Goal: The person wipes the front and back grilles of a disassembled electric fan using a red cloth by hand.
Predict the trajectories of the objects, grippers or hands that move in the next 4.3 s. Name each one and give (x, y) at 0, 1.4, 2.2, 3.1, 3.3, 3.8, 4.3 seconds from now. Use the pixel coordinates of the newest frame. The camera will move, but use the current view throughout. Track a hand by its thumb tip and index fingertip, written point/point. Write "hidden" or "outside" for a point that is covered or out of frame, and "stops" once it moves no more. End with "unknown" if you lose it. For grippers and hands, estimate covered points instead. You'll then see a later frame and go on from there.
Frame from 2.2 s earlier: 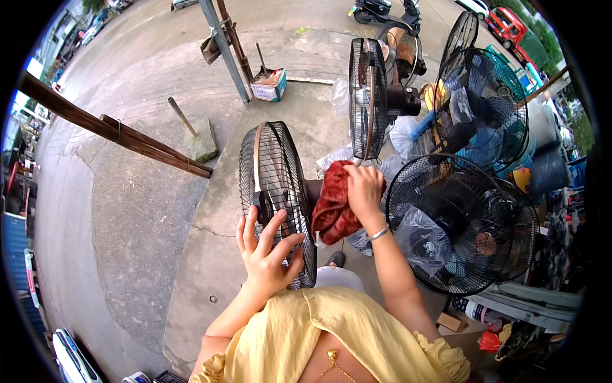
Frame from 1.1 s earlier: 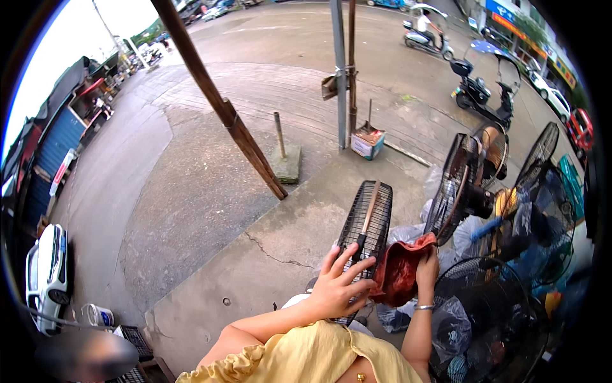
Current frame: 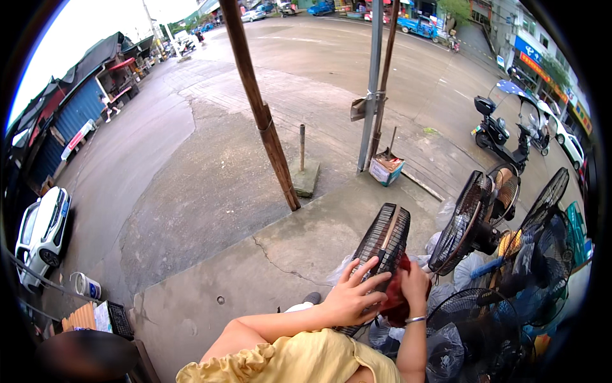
red cloth: (396, 292) (408, 298) (411, 290) (412, 297) (400, 296) (414, 291) (412, 298)
left hand: (375, 306)/(382, 299) (363, 306)/(371, 301) stops
right hand: (401, 267)/(408, 268) (425, 278)/(427, 277) (392, 305)/(400, 293) (394, 310)/(401, 306) (404, 298)/(410, 293) (386, 294)/(390, 290) (380, 301)/(385, 296)

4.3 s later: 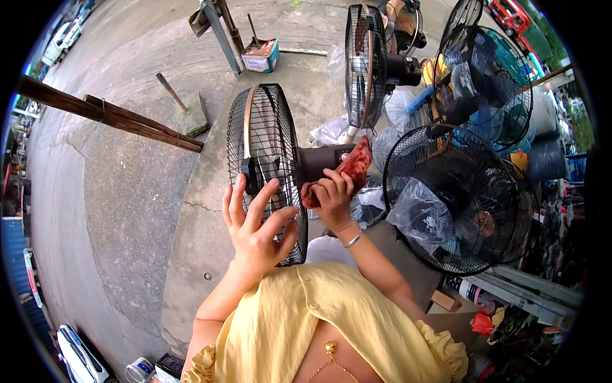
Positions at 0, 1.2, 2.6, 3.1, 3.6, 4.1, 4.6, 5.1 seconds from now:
red cloth: (349, 170) (326, 185) (340, 197) (349, 196) (351, 194) (348, 195) (354, 198) (350, 204)
right hand: (316, 192)/(317, 185) (333, 178)/(336, 170) (361, 185)/(361, 174) (360, 185)/(358, 173) (358, 183)/(357, 174) (349, 177)/(349, 171) (357, 173)/(354, 166) (361, 189)/(364, 185)

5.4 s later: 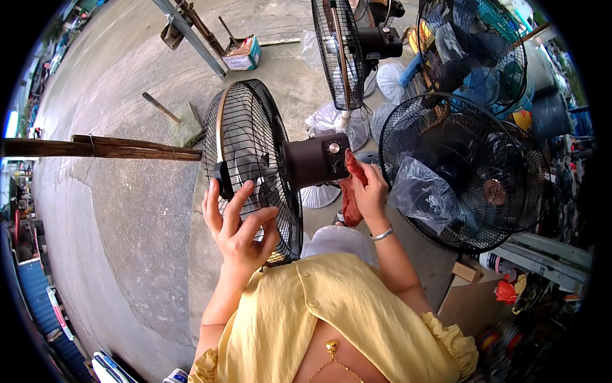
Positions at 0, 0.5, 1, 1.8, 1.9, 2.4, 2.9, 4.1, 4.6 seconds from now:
red cloth: (351, 191) (343, 175) (330, 179) (351, 177) (358, 185) (335, 147) (356, 177) (339, 141) (335, 159)
right hand: (353, 176)/(356, 167) (344, 184)/(345, 172) (338, 187)/(334, 172) (355, 168)/(350, 157) (360, 160)/(354, 149) (344, 152)/(343, 144) (339, 157)/(347, 155) (328, 143)/(338, 140) (333, 166)/(339, 161)

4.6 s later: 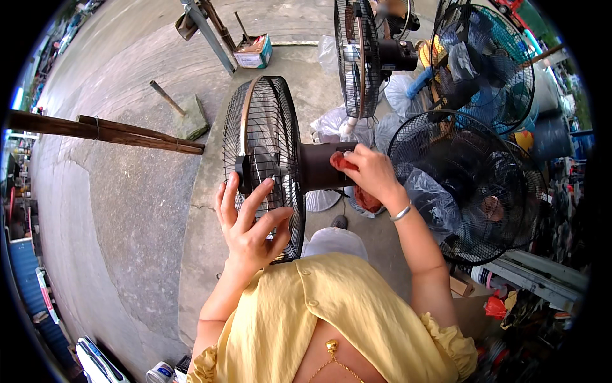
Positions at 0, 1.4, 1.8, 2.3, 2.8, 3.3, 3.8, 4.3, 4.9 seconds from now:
red cloth: (344, 165) (322, 172) (331, 174) (304, 176) (317, 183) (304, 186) (315, 197) (324, 185) (311, 187)
right hand: (342, 171)/(348, 167) (321, 183)/(325, 172) (328, 139)/(331, 125) (302, 162)/(301, 153) (299, 134)/(298, 131) (307, 186)/(305, 179) (298, 143)/(297, 142) (328, 130)/(326, 129) (314, 153)/(310, 150)

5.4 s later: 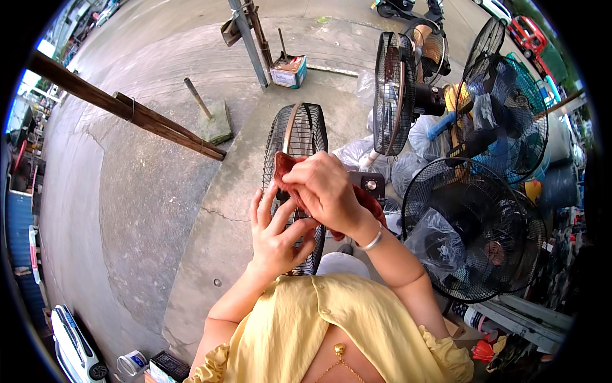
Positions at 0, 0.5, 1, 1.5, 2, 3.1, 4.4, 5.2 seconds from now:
red cloth: (290, 176) (317, 180) (319, 188) (324, 200) (322, 212) (313, 261) (308, 225) (319, 164)
left hand: (305, 231)/(310, 222) (301, 229)/(306, 220) (290, 227)/(297, 217) (283, 224)/(292, 217) (275, 221)/(288, 216) (276, 219)/(287, 213) (269, 217)/(275, 203) (280, 218)/(285, 208)
right hand: (299, 180)/(296, 174) (312, 193)/(321, 174) (315, 208)/(320, 194) (317, 223)/(321, 213) (309, 228)/(315, 218) (314, 230)/(316, 224) (291, 185)/(292, 170) (307, 130)/(318, 124)

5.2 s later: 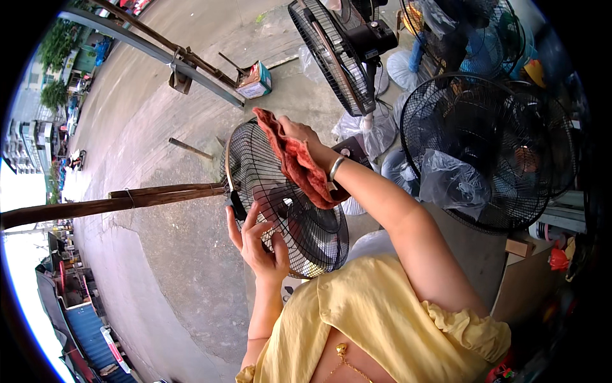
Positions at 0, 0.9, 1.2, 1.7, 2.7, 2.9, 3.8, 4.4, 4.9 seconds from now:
red cloth: (297, 163) (312, 173) (311, 175) (305, 146) (270, 132) (287, 131) (232, 168) (262, 188) (242, 224)
right hand: (268, 140)/(277, 127) (266, 153)/(277, 130) (287, 155)/(298, 145) (299, 137)/(301, 132) (259, 117)/(263, 110) (290, 132)/(290, 127) (247, 170)/(242, 153) (284, 203)/(277, 187) (278, 272)/(261, 241)

